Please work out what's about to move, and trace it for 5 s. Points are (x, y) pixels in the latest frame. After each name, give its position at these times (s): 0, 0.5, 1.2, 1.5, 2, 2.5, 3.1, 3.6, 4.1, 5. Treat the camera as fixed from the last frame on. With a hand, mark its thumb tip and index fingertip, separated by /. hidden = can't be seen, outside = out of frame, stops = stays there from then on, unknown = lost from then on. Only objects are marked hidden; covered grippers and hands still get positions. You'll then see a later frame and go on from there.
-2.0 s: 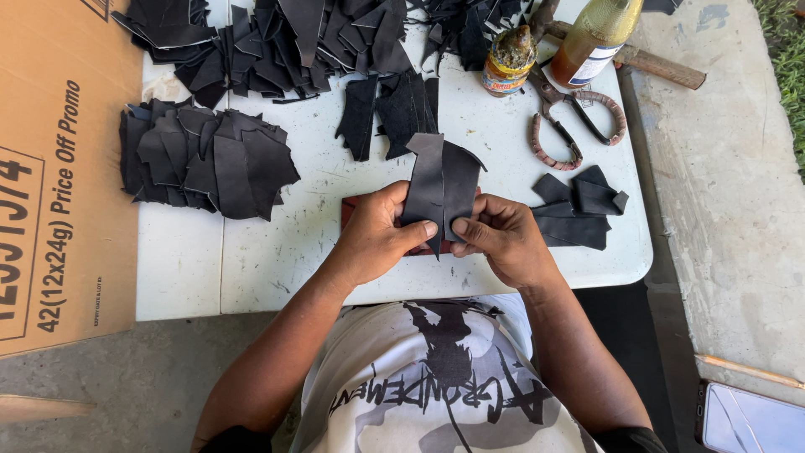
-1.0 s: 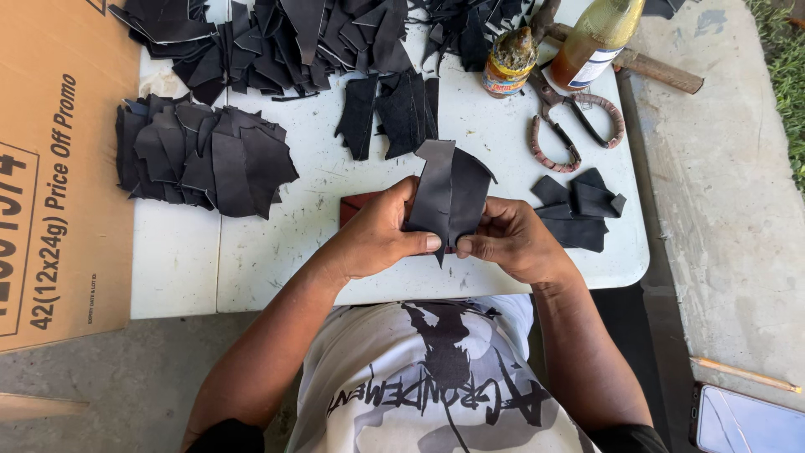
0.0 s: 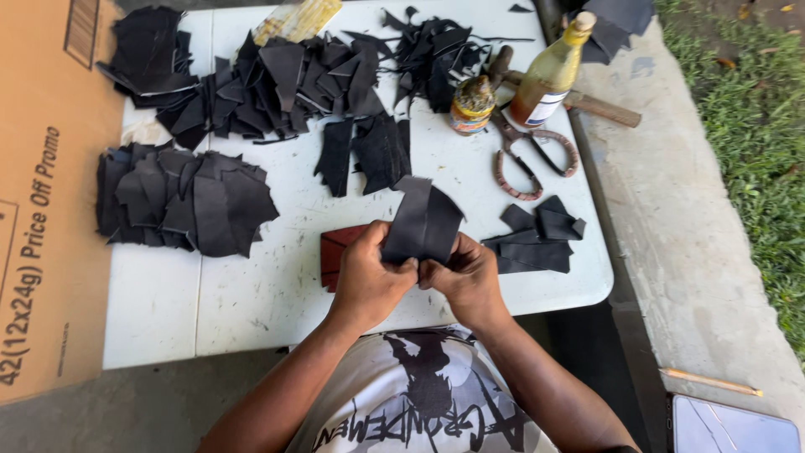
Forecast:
joined black leather panel: (423, 224) (408, 243) (409, 265) (412, 263) (418, 263) (420, 267) (419, 270) (431, 311) (421, 270) (409, 274)
left hand: (413, 262)/(408, 239) (401, 246)/(406, 230) (413, 231)/(414, 219) (412, 227)/(416, 216) (416, 228)/(421, 214) (420, 229)/(421, 220) (420, 232)/(423, 222) (423, 273)/(427, 263) (414, 250)/(413, 224) (410, 247)/(404, 222)
right hand: (424, 263)/(428, 261) (426, 271)/(422, 239) (433, 248)/(434, 238) (437, 236)/(432, 235) (434, 236)/(436, 229) (438, 230)/(436, 230) (438, 234)/(436, 234) (436, 274)/(442, 271) (441, 248)/(438, 251) (427, 251)/(437, 246)

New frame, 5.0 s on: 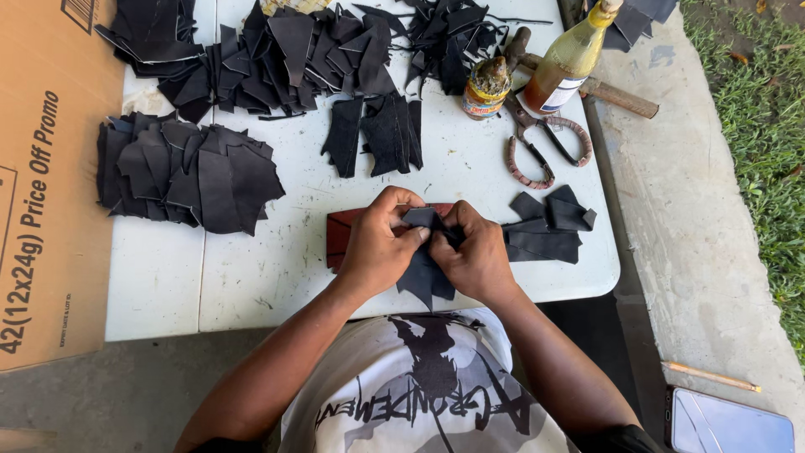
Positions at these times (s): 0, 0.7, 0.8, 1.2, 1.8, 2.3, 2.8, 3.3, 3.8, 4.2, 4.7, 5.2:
joined black leather panel: (426, 258) (233, 184) (231, 199) stops
pointed black leather scrap: (343, 135) (343, 135) (343, 135) (353, 130) (404, 202) (457, 248) (457, 265) (373, 218) (387, 253) (388, 249) stops
notched black leather scrap: (385, 135) (385, 135) (385, 135) (393, 151) (420, 185) (452, 222) (484, 260) (497, 365) (447, 247) (424, 245) stops
left hand: (424, 233)/(419, 206) (253, 176)/(235, 139) (261, 171)/(233, 131) (361, 165)/(340, 138) (392, 222)/(400, 204) (446, 253)/(443, 224) (447, 271)/(454, 241) (372, 210)/(368, 211) (390, 259)/(396, 209) (392, 248)/(387, 214) stops
right hand: (440, 237)/(450, 233) (413, 197)/(421, 175) (397, 187)/(403, 150) (386, 190)/(387, 152) (408, 207)/(416, 179) (453, 274)/(443, 247) (449, 291)/(448, 251) (496, 381)/(485, 365) (457, 257)/(464, 221) (431, 249)/(445, 212) (430, 250)/(444, 206) (428, 254)/(435, 215)

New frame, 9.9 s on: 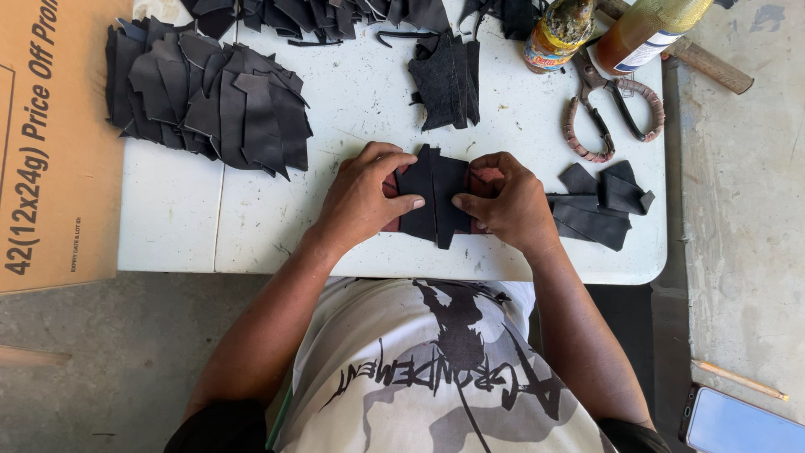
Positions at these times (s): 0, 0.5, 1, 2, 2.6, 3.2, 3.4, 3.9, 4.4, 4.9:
pointed black leather scrap: (418, 194) (417, 194) (417, 192) (435, 184) (441, 193) (454, 192) (454, 190) (455, 188) (459, 201) (458, 194)
notched black leather scrap: (452, 196) (451, 197) (451, 195) (473, 189) (475, 199) (489, 199) (490, 198) (489, 199) (488, 210) (496, 204)
left hand: (420, 206)/(412, 162) (419, 206)/(411, 163) (419, 206)/(412, 164) (447, 182)/(449, 162) (457, 176)/(458, 163) (464, 177)/(476, 163) (467, 180)/(476, 162) (469, 172)/(478, 158) (471, 176)/(478, 164) (475, 175)/(484, 165)
right hand: (457, 199)/(474, 170) (454, 198)/(473, 171) (454, 197)/(473, 170) (473, 192)/(475, 179) (469, 186)/(478, 181) (487, 190)/(491, 185) (486, 187)/(492, 182) (487, 185)/(495, 180) (485, 183)/(495, 186) (505, 178)/(509, 168)

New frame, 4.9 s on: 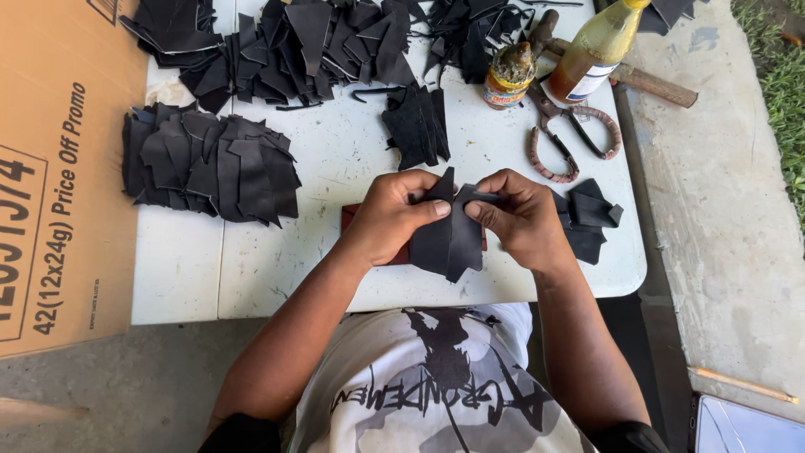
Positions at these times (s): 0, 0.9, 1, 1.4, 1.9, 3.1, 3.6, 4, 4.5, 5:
pointed black leather scrap: (433, 226) (429, 235) (428, 233) (432, 233) (429, 238) (424, 241) (431, 242) (429, 217) (430, 219) (434, 241)
notched black leather scrap: (467, 232) (459, 239) (459, 236) (461, 236) (457, 241) (453, 244) (452, 246) (462, 220) (460, 223) (470, 244)
left hand: (444, 208)/(452, 198) (447, 197)/(449, 196) (447, 196)/(450, 194) (446, 196)/(447, 196) (445, 210)/(449, 185) (435, 202)/(439, 201) (437, 201)/(441, 194) (439, 212)/(439, 186) (441, 206)/(442, 178) (440, 218)/(436, 189)
right hand: (471, 207)/(474, 198) (464, 209)/(468, 201) (465, 209)/(469, 203) (466, 205)/(469, 200) (460, 213)/(464, 195) (455, 207)/(450, 201) (450, 201)/(456, 199) (461, 218)/(459, 215) (460, 210)/(456, 207) (469, 219)/(464, 218)

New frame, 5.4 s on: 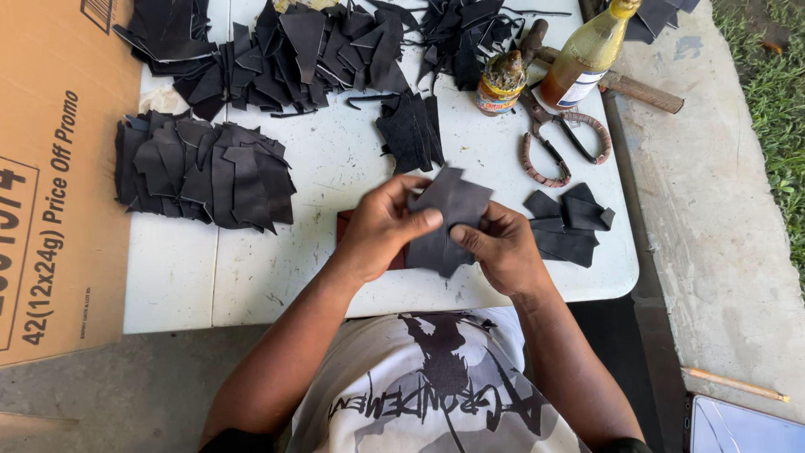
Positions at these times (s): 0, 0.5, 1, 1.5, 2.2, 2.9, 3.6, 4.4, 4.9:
pointed black leather scrap: (430, 219) (429, 214) (429, 213) (431, 189) (435, 188) (434, 192) (434, 229) (426, 197) (427, 194)
notched black leather scrap: (463, 221) (464, 215) (463, 217) (467, 193) (471, 192) (470, 195) (464, 230) (466, 198) (467, 194)
left hand: (436, 216)/(435, 189) (433, 222)/(438, 200) (437, 221)/(434, 196) (437, 222)/(440, 203) (438, 220)/(438, 201) (440, 217)/(451, 217) (444, 248)/(436, 260) (440, 244)/(444, 217) (439, 243)/(446, 212)
right hand: (456, 232)/(451, 210) (457, 226)/(464, 236) (451, 225)/(454, 228) (460, 227)/(453, 224) (460, 223)/(453, 229) (465, 218)/(455, 219) (453, 257)/(460, 261) (463, 246)/(457, 253) (463, 246)/(458, 252)

